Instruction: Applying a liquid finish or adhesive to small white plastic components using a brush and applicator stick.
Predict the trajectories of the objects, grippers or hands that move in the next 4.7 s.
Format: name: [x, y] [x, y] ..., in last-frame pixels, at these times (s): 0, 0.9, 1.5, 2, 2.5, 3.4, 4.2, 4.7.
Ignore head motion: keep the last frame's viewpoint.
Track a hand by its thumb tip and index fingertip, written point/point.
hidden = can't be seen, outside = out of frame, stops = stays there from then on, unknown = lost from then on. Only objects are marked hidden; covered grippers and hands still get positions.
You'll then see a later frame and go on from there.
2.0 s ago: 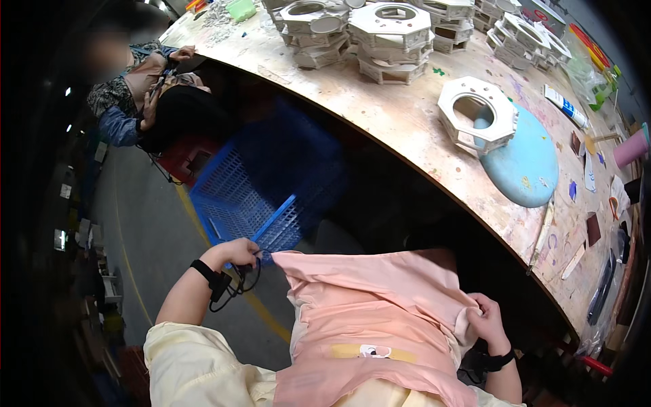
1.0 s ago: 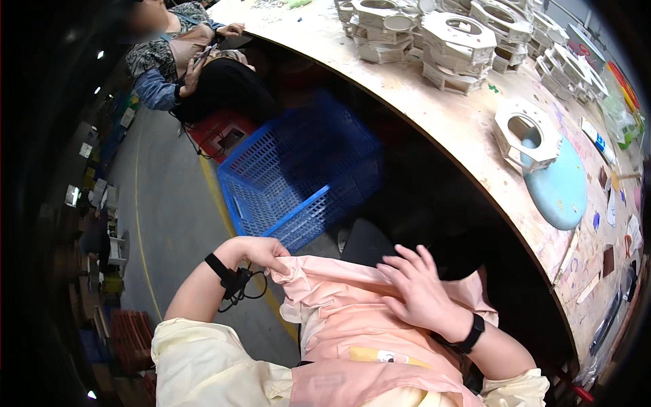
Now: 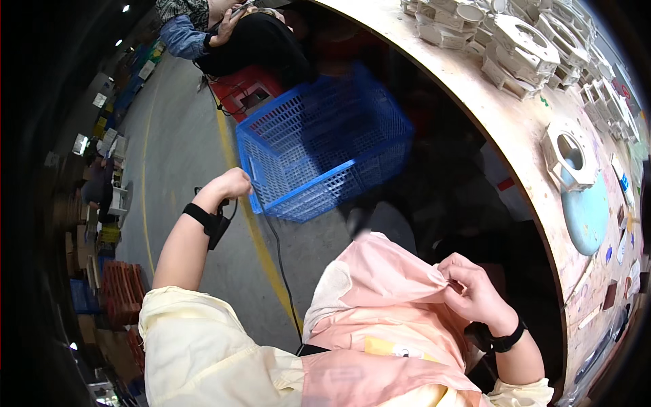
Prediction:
white octagonal plastic frame: [569, 157] [569, 157] [569, 157] [569, 157] [569, 157] [569, 157] [562, 146] [556, 191]
craft knife with white wrapped handle: [580, 281] [580, 281] [580, 281] [580, 281] [580, 281] [580, 281] [582, 273] [591, 306]
left hand: [249, 192]/[249, 195] [420, 262]/[425, 246] [398, 225]/[397, 210] [411, 278]/[402, 278] [407, 291]/[403, 294] [417, 220]/[420, 206] [550, 177]/[563, 155] [541, 159]/[535, 158]
right hand: [445, 288]/[439, 283] [496, 328]/[505, 317] [491, 307]/[510, 287] [458, 341]/[473, 319] [452, 341]/[449, 343] [528, 346]/[530, 343] [563, 299]/[570, 288] [579, 311]/[586, 307]

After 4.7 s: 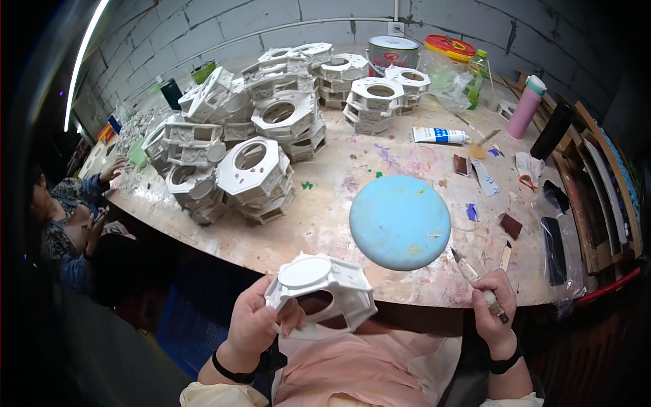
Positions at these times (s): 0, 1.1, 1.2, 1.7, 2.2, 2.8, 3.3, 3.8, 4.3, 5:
white octagonal plastic frame: [321, 295] [353, 327] [353, 326] [348, 322] [323, 219] [338, 201] stops
craft knife with white wrapped handle: [476, 283] [448, 268] [446, 269] [445, 268] [437, 283] [461, 277] [456, 275] [451, 261] [432, 265] [427, 261]
left hand: [274, 309]/[297, 280] [330, 326]/[339, 313] [330, 327]/[339, 313] [325, 326]/[333, 309] [311, 265]/[296, 216] [343, 242]/[354, 210] [378, 302]/[385, 270] stops
right hand: [471, 292]/[473, 285] [436, 273]/[438, 258] [434, 273]/[436, 258] [434, 272]/[436, 258] [432, 288]/[431, 266] [448, 281]/[447, 273] [457, 282]/[449, 264] [452, 268]/[448, 252] [438, 278]/[432, 264] [432, 274]/[427, 261]

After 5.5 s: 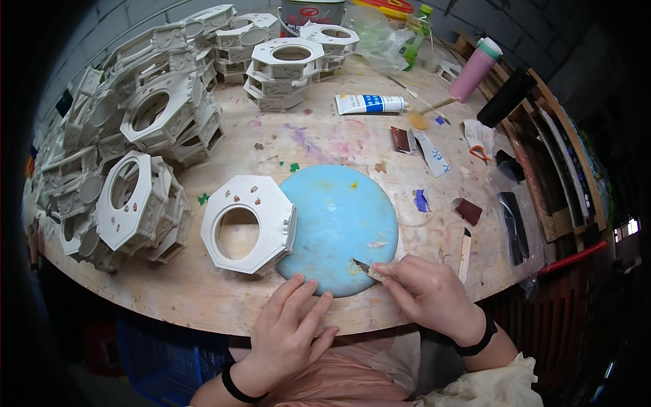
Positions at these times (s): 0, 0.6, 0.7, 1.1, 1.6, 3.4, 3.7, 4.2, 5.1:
craft knife with white wrapped handle: [378, 276] [383, 279] [378, 286] [374, 296] [384, 269] [377, 274] [378, 300] [364, 315] [376, 311]
right hand: [388, 281]/[379, 270] [393, 287]/[384, 275] [389, 296]/[379, 285] [386, 301]/[377, 290] [393, 279]/[385, 267] [386, 290]/[377, 276] [387, 308]/[385, 294] [380, 321]/[377, 312] [402, 320]/[386, 311]

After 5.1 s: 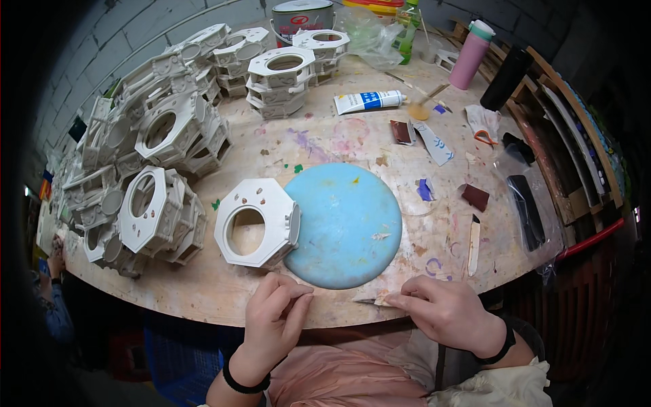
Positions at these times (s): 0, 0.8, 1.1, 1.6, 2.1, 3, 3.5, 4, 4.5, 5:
craft knife with white wrapped handle: [384, 302] [372, 324] [374, 332] [367, 343] [329, 291] [347, 353] [340, 371] [379, 344] [393, 291] [400, 281]
left hand: [306, 296]/[309, 292] [352, 318]/[375, 321] [344, 327]/[368, 328] [338, 345]/[344, 347] [320, 319]/[332, 321] [324, 352]/[336, 341] [323, 359]/[325, 361] [199, 342]/[204, 350] [206, 354]/[208, 352] [64, 264]/[68, 254]
right hand: [411, 311]/[393, 302] [402, 329]/[380, 320] [403, 335]/[381, 326] [391, 345]/[369, 334] [367, 306]/[340, 287] [371, 365]/[351, 346] [362, 388]/[340, 373] [404, 348]/[391, 338] [416, 299]/[404, 287] [430, 281]/[422, 259]

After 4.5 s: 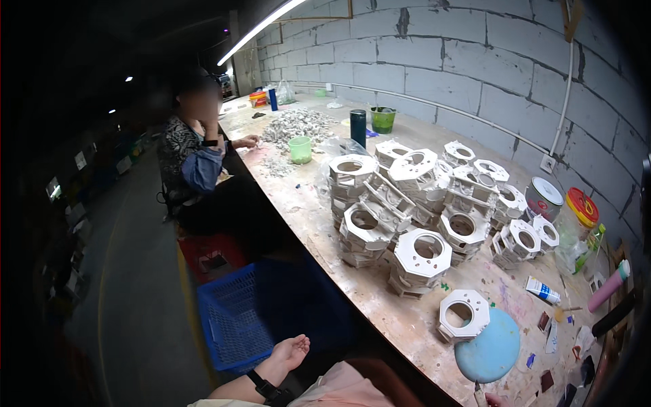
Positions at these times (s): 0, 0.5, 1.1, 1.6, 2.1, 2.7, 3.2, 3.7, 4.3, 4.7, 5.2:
craft knife with white wrapped handle: [480, 397] [487, 395] [494, 392] [512, 396] [508, 395] [512, 405] [501, 397] [499, 398] [502, 396] [494, 398] [486, 404]
left hand: [300, 335]/[303, 336] [272, 177]/[282, 176] [278, 205]/[276, 215] [301, 309]/[291, 312] [442, 357]/[464, 333] [446, 338]/[467, 316] [430, 392]/[455, 368] [433, 395]/[455, 371] stops
right hand: outside/[486, 398] [500, 402]/[506, 390] [497, 401]/[499, 391] [509, 406]/[516, 395] outside/[506, 397] [504, 406]/[513, 393] [497, 394]/[503, 384] [496, 394]/[501, 384] [497, 394]/[501, 383] [490, 396]/[493, 384] [483, 404]/[492, 388]

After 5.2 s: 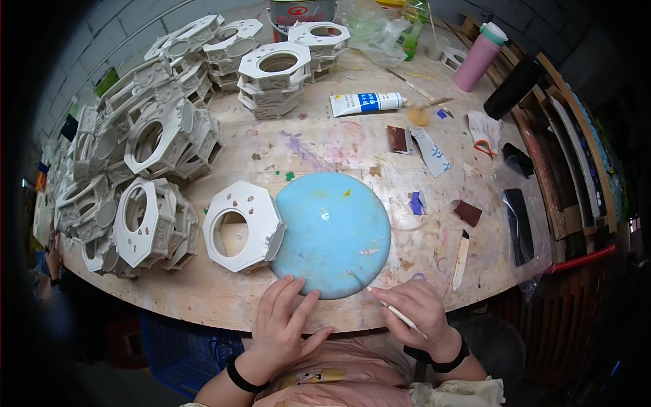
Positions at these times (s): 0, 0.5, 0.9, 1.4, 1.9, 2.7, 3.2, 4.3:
craft knife with white wrapped handle: [393, 309] [413, 277] [408, 288] [409, 284] [406, 281] [414, 271] [402, 285] [373, 329]
right hand: [391, 306]/[380, 288] [404, 276]/[399, 256] [397, 285]/[390, 268] [398, 282]/[390, 266] [392, 279]/[386, 263] [403, 268]/[397, 253] [387, 285]/[381, 269] [365, 334]/[347, 321]

